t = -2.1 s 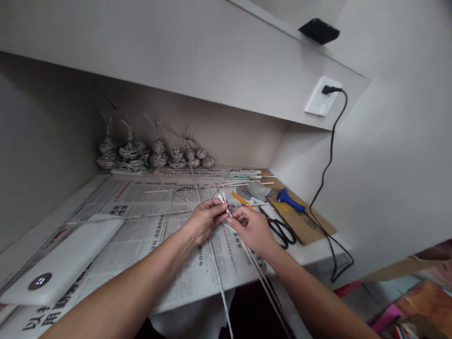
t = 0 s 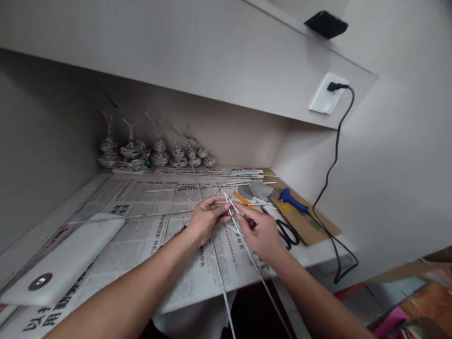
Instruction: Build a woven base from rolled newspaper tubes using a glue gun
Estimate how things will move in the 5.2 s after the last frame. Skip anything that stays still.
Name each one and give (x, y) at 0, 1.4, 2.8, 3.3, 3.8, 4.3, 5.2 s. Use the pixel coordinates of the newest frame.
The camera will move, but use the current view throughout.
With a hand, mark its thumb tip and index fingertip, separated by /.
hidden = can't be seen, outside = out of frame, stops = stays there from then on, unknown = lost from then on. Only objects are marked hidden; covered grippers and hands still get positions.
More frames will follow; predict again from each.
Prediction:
left hand: (231, 205)/(228, 199) (231, 207)/(229, 199) (233, 209)/(234, 202) (235, 209)/(234, 204) (237, 211)/(239, 205) (239, 213)/(241, 207) (239, 217)/(241, 211)
right hand: (240, 217)/(233, 202) (238, 221)/(231, 201) (241, 219)/(230, 200) (238, 217)/(228, 201) (237, 203)/(236, 203) (234, 203)/(237, 203) (233, 205)/(235, 208)

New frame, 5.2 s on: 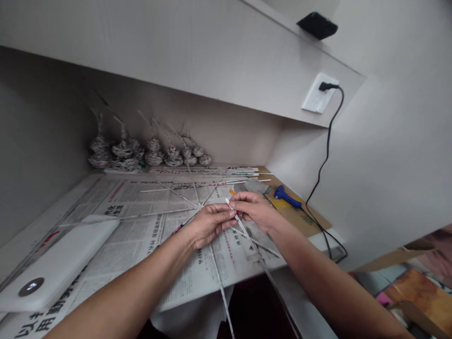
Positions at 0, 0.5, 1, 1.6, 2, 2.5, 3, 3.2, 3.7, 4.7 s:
small white clip: hidden hidden hidden (252, 198) (252, 198) (254, 190) (250, 186) (251, 187) (242, 199) (231, 197)
left hand: (236, 214)/(237, 209) (234, 211)/(234, 206) (233, 209)/(233, 206) (230, 206)/(230, 205) (231, 207)/(231, 206) stops
right hand: (229, 203)/(231, 206) (230, 203)/(231, 202) (235, 200)/(232, 201) (263, 199)/(265, 208) (261, 197)/(258, 198) (254, 189)/(254, 190) (250, 180)/(253, 178) (252, 177)/(252, 177) (235, 192)/(234, 194) (231, 192)/(225, 196)

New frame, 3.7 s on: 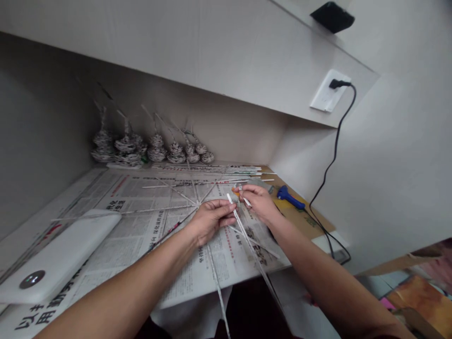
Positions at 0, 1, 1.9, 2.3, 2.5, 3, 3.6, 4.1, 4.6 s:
small white clip: (245, 199) (234, 197) (227, 202) (226, 202) (223, 200) stops
right hand: (238, 191)/(237, 193) (235, 191)/(228, 194) (230, 197)/(230, 200) (229, 196)/(229, 201) (228, 196)/(230, 201) (228, 196)/(232, 203) (228, 195)/(233, 201) (228, 197)/(233, 203) (234, 189)/(237, 201)

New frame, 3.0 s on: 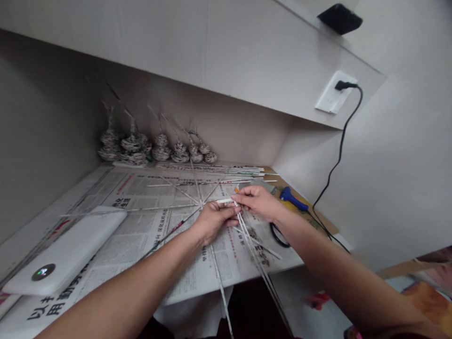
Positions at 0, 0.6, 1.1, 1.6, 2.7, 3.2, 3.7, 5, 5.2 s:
pair of long newspaper tubes: (259, 263) (259, 263) (259, 263) (261, 263) (260, 263) (260, 264) (260, 264) (270, 261) (270, 262)
small white clip: (225, 201) (225, 199) (226, 200) (227, 199) (227, 203) (227, 203) (227, 203) (241, 190) (241, 190)
left hand: (243, 210)/(241, 205) (244, 210)/(242, 208) (244, 211)/(241, 210) (244, 210)/(242, 209) (243, 211)/(243, 209) (244, 213)/(242, 211) (243, 214)/(240, 212) (225, 191)/(222, 197) (224, 191)/(217, 203)
right hand: (231, 196)/(236, 203) (231, 195)/(236, 201) (232, 197)/(236, 203) (238, 189)/(241, 202) (233, 202)/(238, 204) (233, 202)/(238, 204) (232, 202)/(238, 204) (246, 191)/(249, 194) (246, 191)/(249, 194)

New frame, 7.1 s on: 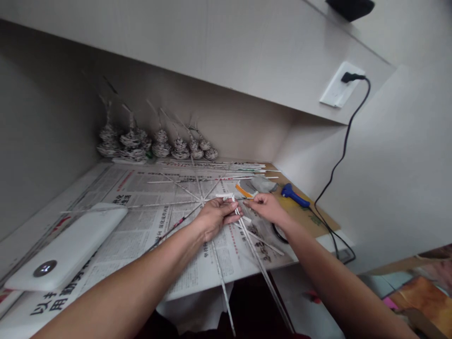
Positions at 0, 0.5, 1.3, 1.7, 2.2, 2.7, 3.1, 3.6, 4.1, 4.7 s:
pair of long newspaper tubes: (260, 262) (260, 262) (260, 261) (258, 261) (260, 264) (263, 268) (257, 261) (259, 258) (279, 254) (286, 216)
small white clip: (225, 196) (226, 199) (228, 199) (233, 195) (238, 195) (248, 190) (255, 200) hidden hidden hidden
left hand: (239, 204)/(237, 203) (243, 209)/(242, 206) (243, 209)/(240, 205) (243, 207)/(242, 208) (240, 206)/(241, 208) (244, 210)/(243, 212) (229, 196)/(230, 194) (230, 195)/(226, 193) (227, 192)/(223, 194) (205, 177)/(203, 183)
right hand: (245, 202)/(253, 208) (237, 202)/(236, 202) (238, 197)/(239, 196) (236, 196)/(234, 195) (243, 189)/(246, 193) (248, 187)/(251, 191) (259, 199)/(255, 197) (234, 213)/(236, 221) (238, 213)/(243, 217) (220, 190)/(220, 189)

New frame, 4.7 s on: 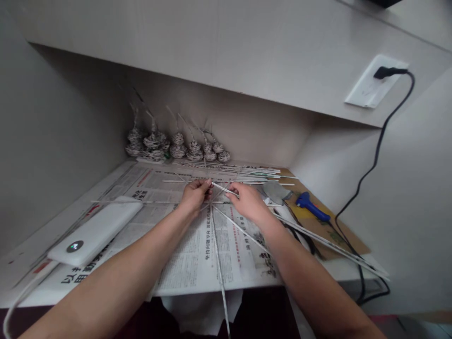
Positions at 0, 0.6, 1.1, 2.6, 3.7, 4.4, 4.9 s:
pair of long newspaper tubes: (297, 228) (300, 228) (303, 230) (307, 242) (334, 265) (324, 222) (320, 207)
star-shaped newspaper tube base: (210, 202) (210, 202) (210, 202) (210, 202) (214, 201) (217, 207) (219, 208)
left hand: (213, 179)/(211, 185) (215, 181)/(210, 185) (208, 177)/(210, 184) (195, 188)/(199, 183) (219, 200)/(217, 197) (219, 200)/(217, 200) (222, 203)/(222, 204)
right hand: (227, 193)/(228, 192) (228, 194)/(225, 194) (230, 195)/(227, 196) (239, 196)/(233, 191) (267, 214)/(267, 215) (296, 201)/(296, 203) (295, 179)/(295, 179)

